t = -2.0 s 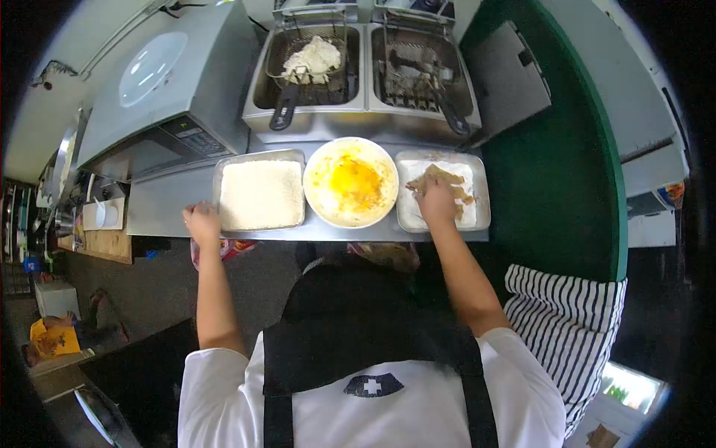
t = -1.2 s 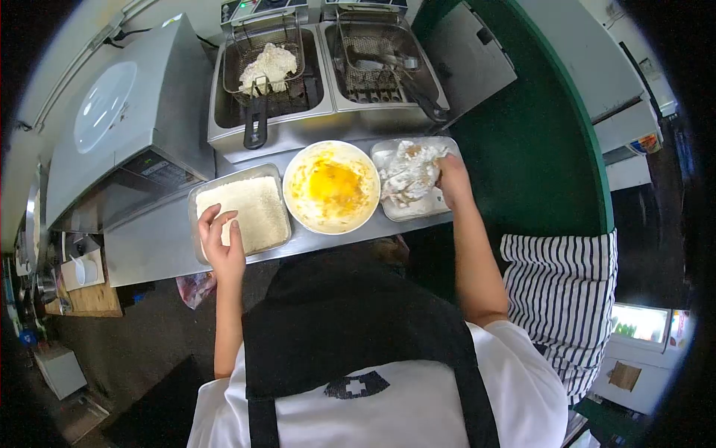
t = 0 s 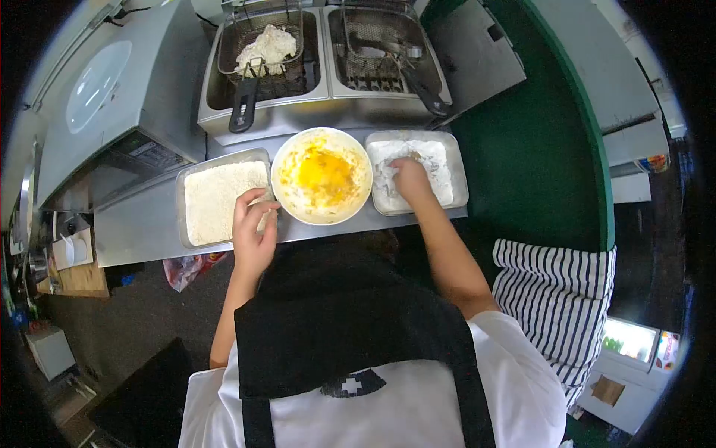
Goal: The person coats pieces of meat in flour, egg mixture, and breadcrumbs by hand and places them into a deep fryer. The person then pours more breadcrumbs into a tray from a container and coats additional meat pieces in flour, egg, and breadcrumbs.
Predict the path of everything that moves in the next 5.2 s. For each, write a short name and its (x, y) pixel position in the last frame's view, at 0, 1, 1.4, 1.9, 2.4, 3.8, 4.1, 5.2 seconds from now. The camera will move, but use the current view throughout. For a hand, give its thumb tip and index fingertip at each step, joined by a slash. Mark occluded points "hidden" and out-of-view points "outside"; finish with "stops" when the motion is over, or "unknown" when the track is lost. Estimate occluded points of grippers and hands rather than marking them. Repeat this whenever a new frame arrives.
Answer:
large flat meat slice: (401, 171) (400, 167) (405, 168) (410, 163) (439, 164) (314, 191) stops
left hand: (271, 214)/(275, 206) (264, 217)/(266, 210) (263, 221)/(265, 214) (259, 222)/(262, 216) (253, 220)/(256, 213) (306, 230)/(307, 212) stops
right hand: (397, 178)/(391, 167) (402, 157)/(399, 147) (419, 159)/(425, 146) (425, 158)/(426, 153) (453, 159)/(452, 148) (333, 177)/(332, 173) (328, 176)/(327, 176) (326, 180)/(319, 178)

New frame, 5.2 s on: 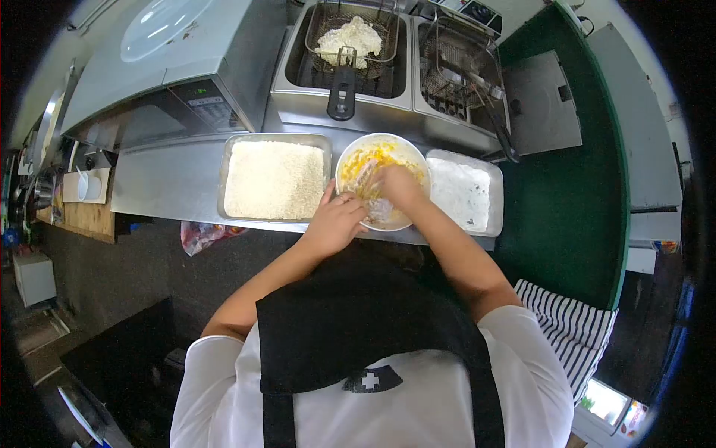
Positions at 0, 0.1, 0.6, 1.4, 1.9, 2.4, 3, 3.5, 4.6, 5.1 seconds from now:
large flat meat slice: (371, 193) (372, 192) (374, 191) (374, 182) (375, 178) (383, 183) (356, 184) (352, 184) (358, 180) (389, 176)
left hand: (362, 230)/(363, 216) (362, 229)/(363, 215) (364, 230)/(365, 216) (367, 230)/(365, 214) (361, 217)/(356, 207) (378, 183)/(367, 170) (338, 178)/(330, 172) (339, 176)/(330, 174) (344, 170)/(333, 167) (397, 178)/(379, 182)
right hand: (382, 186)/(375, 182) (388, 178)/(382, 173) (389, 192)/(387, 191) (373, 213)/(370, 203) (366, 217)/(366, 203) (398, 172)/(390, 159) (381, 193)/(380, 192) (349, 189)/(348, 182) (380, 211)/(373, 205) (388, 189)/(391, 166)

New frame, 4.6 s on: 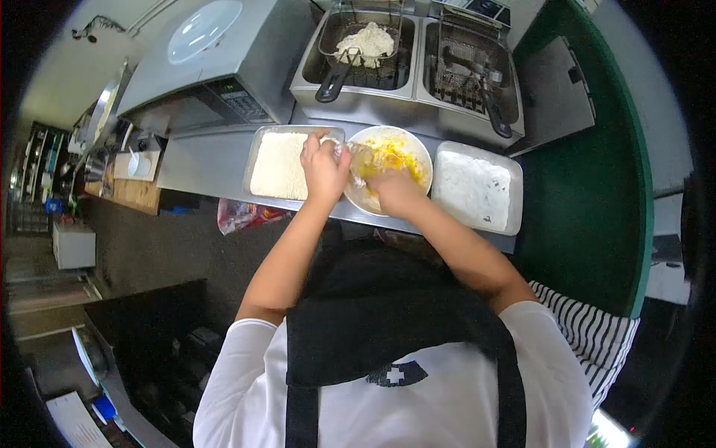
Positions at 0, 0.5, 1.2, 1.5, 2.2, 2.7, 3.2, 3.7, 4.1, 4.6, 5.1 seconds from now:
large flat meat slice: (360, 164) (377, 154) (411, 147) (328, 142) (288, 159) (294, 160) (275, 161) (285, 160) (280, 153) (287, 153) (288, 161)
left hand: (344, 152)/(335, 149) (381, 153)/(366, 158) (242, 166)/(238, 155) (234, 167)/(234, 158) (244, 164)/(240, 147) (242, 165)/(240, 150) (242, 167)/(241, 152) (240, 169)/(236, 150) stops
right hand: (384, 195)/(380, 191) (378, 167)/(382, 146) (404, 140)/(407, 128) (297, 133)/(306, 115) (297, 179)/(320, 155) (303, 173)/(322, 163) (282, 151)/(288, 140) (285, 181)/(277, 162) (262, 173)/(261, 173) (258, 178)/(253, 166) (273, 148)/(271, 148)

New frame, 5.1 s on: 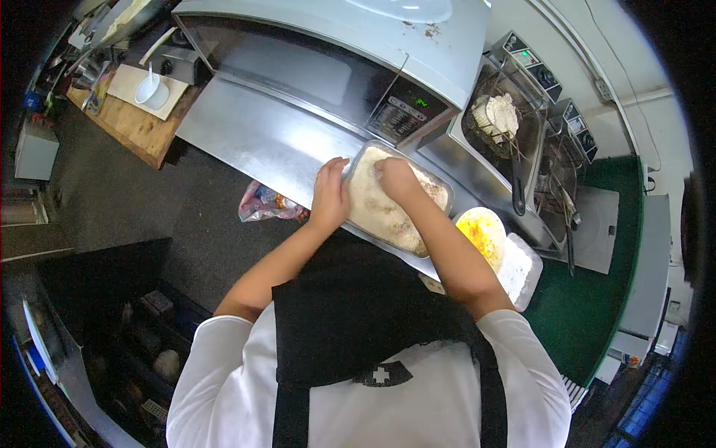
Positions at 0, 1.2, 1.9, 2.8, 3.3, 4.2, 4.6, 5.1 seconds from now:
large flat meat slice: (392, 204) (392, 204) (392, 204) (392, 204) (392, 204) (400, 192) (427, 189) (379, 195)
right hand: (384, 173)/(378, 169) (390, 203)/(387, 193) (402, 235)/(425, 214) (411, 185)/(408, 170) (397, 222)/(388, 215) (408, 188)/(418, 185) (431, 194)/(435, 187) (373, 207)/(377, 191)

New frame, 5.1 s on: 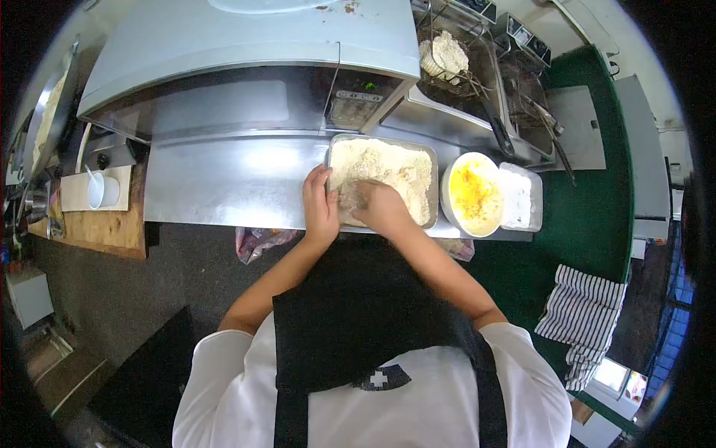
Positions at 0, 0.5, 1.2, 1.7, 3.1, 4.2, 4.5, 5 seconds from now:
large flat meat slice: (365, 188) (372, 188) (370, 192) (373, 191) (378, 183) (465, 169) (545, 80) (490, 38)
right hand: (365, 203)/(361, 186) (402, 193)/(406, 165) (386, 180)/(382, 152) (395, 187)/(395, 174) (355, 215)/(345, 200) (501, 162)/(486, 138) (582, 66)/(563, 38) (511, 29)/(499, 16)

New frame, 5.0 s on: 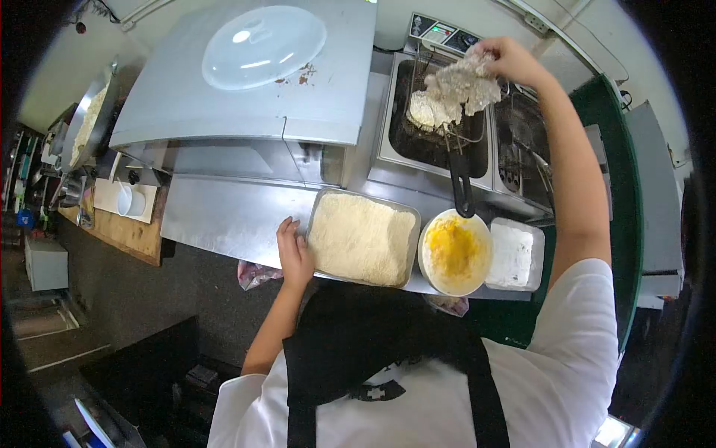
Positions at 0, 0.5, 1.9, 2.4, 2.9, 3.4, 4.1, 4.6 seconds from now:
large flat meat slice: (463, 85) (438, 105) stops
small raw meat slice: hidden hidden outside outside outside outside (438, 431) (449, 355)
left hand: (299, 238)/(297, 223) (300, 236)/(295, 222) outside outside outside outside (439, 437)/(444, 434) (451, 361)/(461, 355)
right hand: (487, 71)/(473, 57) (460, 74)/(457, 64) outside outside outside outside outside/(407, 444) (433, 372)/(430, 368)

